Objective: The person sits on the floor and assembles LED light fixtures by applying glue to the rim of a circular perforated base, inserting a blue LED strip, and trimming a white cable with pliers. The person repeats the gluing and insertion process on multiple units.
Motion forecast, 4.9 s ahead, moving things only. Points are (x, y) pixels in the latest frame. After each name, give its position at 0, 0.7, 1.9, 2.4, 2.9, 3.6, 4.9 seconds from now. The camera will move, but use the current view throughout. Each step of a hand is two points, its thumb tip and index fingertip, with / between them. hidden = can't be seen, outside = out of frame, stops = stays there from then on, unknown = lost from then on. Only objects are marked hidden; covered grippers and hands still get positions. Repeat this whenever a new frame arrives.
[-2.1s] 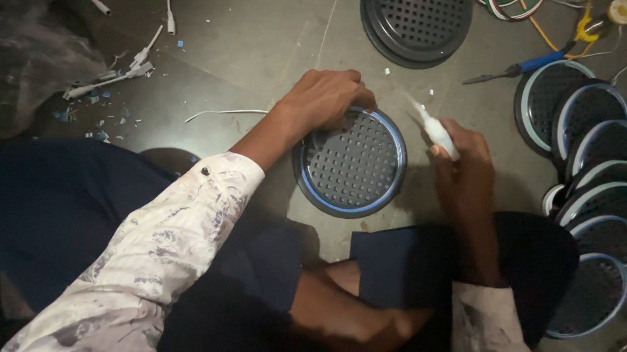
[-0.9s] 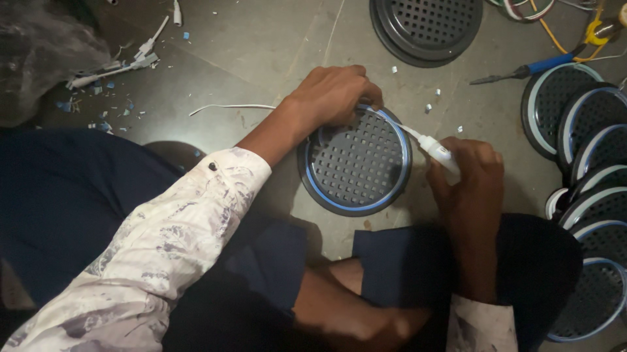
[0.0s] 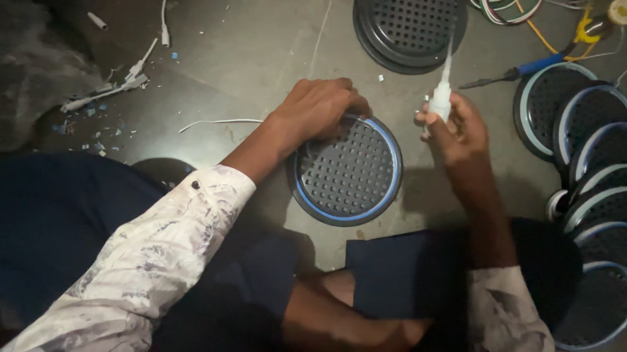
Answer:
black perforated disc with blue LED ring: (347, 168) (347, 165) (344, 166) (330, 165) stops
small white glue bottle: (440, 102) (414, 117) (421, 120) stops
left hand: (338, 129)/(364, 113) (330, 129)/(366, 112) (338, 132)/(363, 111) (337, 135)/(364, 116) (321, 112)/(322, 107) (296, 133)/(324, 114) (301, 130)/(323, 111)
right hand: (429, 117)/(434, 97) (400, 128)/(407, 115) (397, 149)/(409, 138) (353, 165)/(386, 149) (368, 147)/(361, 122) stops

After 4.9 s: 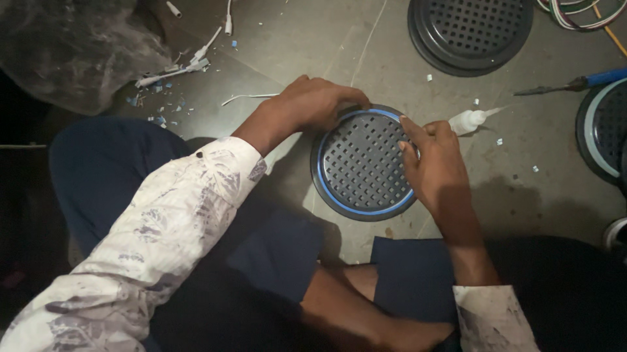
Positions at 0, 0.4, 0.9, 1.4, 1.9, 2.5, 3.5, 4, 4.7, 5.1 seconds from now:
small white glue bottle: (467, 121) (467, 121) (467, 121) (467, 121) (475, 123) (444, 144) (414, 131) (414, 131) (456, 142) (447, 139)
right hand: (403, 149)/(404, 121) (406, 148)/(405, 120) (409, 148)/(411, 121) (413, 155)/(412, 126) (458, 132)/(480, 116) (438, 151)/(455, 132) (416, 141)/(420, 124) (415, 143)/(420, 124) (451, 153)/(463, 138) (444, 150)/(455, 131)

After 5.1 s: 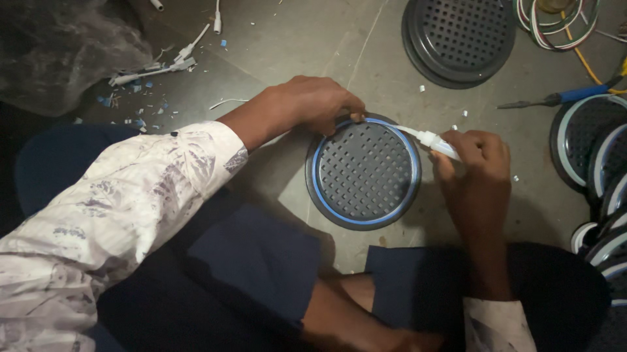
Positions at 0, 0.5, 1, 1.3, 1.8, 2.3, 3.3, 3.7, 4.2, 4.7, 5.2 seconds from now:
black perforated disc with blue LED ring: (363, 171) (363, 172) (362, 171) (362, 172) (361, 171) (361, 170) (365, 170) (366, 170) (365, 173) (368, 175) (401, 181)
small white glue bottle: (440, 146) (437, 146) (461, 163) (459, 173) (450, 171) (454, 172) (446, 118) (442, 130) stops
left hand: (328, 133)/(360, 119) (327, 130)/(360, 119) (328, 130)/(360, 118) (328, 129)/(360, 118) (327, 129)/(360, 118) (329, 132)/(359, 117) (328, 134)/(360, 118) (330, 136)/(359, 119) (333, 115)/(351, 105) (305, 181)/(297, 176) (322, 171)/(322, 163)
right hand: (437, 157)/(448, 138) (437, 156)/(448, 140) (450, 168)/(465, 158) (449, 181)/(464, 168) (441, 179)/(454, 165) (444, 180)/(458, 167) (439, 127)/(455, 115) (442, 144)/(460, 126) (435, 162)/(440, 161) (405, 168)/(422, 173) (430, 202)/(471, 180)

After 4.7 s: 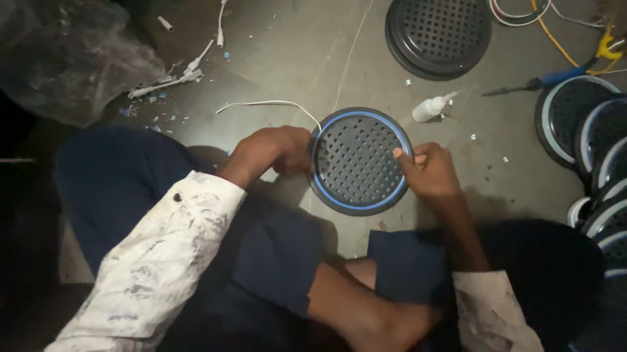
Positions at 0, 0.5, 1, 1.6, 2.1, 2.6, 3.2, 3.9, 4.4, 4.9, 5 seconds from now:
black perforated disc with blue LED ring: (361, 161) (391, 166) outside outside outside hidden hidden hidden hidden hidden hidden
black perforated disc: (441, 30) (441, 30) (441, 30) (441, 30) (441, 30) (441, 30) outside (334, 141) (371, 176) stops
left hand: (300, 170)/(292, 165) (316, 159)/(316, 152) (302, 171)/(307, 157) (353, 248)/(355, 230) outside (397, 63)/(367, 70) outside (299, 109)/(291, 113) outside outside outside
right hand: (397, 154)/(413, 158) (419, 185)/(458, 163) outside outside outside outside (474, 189)/(476, 181) (482, 193)/(480, 186) (468, 186)/(469, 175) (446, 182)/(448, 178) (447, 184)/(450, 180)

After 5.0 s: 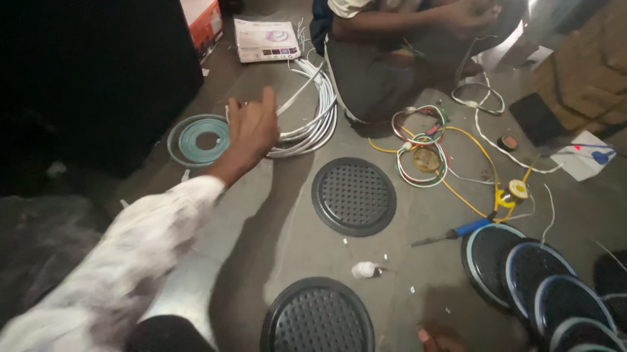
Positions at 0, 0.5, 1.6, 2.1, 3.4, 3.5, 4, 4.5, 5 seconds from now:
blue and white LED strip: (279, 111) (274, 136) (296, 219) (320, 269) (303, 291) (302, 289) (301, 291) (302, 292) (311, 292)
bundle of white LED strips: (309, 135) (309, 135) (309, 135) (309, 135) (299, 140) (299, 138) (299, 140) (301, 133) (274, 64)
left hand: (272, 115)/(269, 105) (272, 137)/(269, 142) (271, 273)/(265, 265) (321, 343)/(313, 327) (311, 142)/(305, 137) (308, 140)/(305, 136) (305, 141)/(301, 136) (311, 142)/(300, 134) (263, 63)/(249, 56)
right hand: (421, 317)/(423, 313) (423, 319)/(424, 308) (431, 311)/(432, 307) (400, 331)/(396, 331) (303, 305)/(315, 293) (302, 304)/(314, 293) (301, 305)/(312, 292) (302, 302)/(314, 296) (308, 303)/(321, 300)

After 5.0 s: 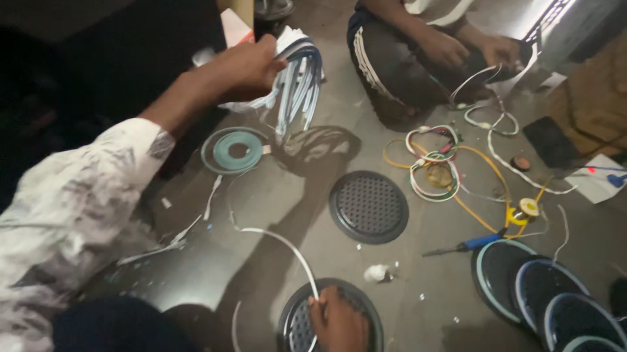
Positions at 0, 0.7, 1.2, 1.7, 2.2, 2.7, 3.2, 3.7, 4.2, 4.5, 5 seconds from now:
black perforated disc: (330, 328) (330, 328) (330, 328) (330, 328) (330, 328) (330, 328) (330, 328) (330, 328) (330, 328) (338, 317) (310, 308)
blue and white LED strip: (315, 291) (332, 292) (291, 334) (295, 338) (299, 339) (356, 292) (344, 291) outside outside outside outside
bundle of white LED strips: (286, 68) (203, 204) (196, 226) stops
left hand: (279, 69)/(267, 64) (208, 221)/(201, 201) (273, 213)/(280, 219) (277, 226)/(278, 220) (275, 230)/(276, 223) (243, 194)/(240, 202) (229, 182)/(244, 180) (270, 234)/(275, 243) (317, 271)/(313, 266) (314, 299)/(311, 277) (296, 266)/(301, 256)
right hand: (311, 302)/(324, 300) (332, 303)/(341, 303) outside/(296, 341) outside outside/(301, 350) (360, 318)/(358, 307) (347, 317)/(340, 307) outside outside (365, 330)/(394, 318) (343, 319)/(373, 318)

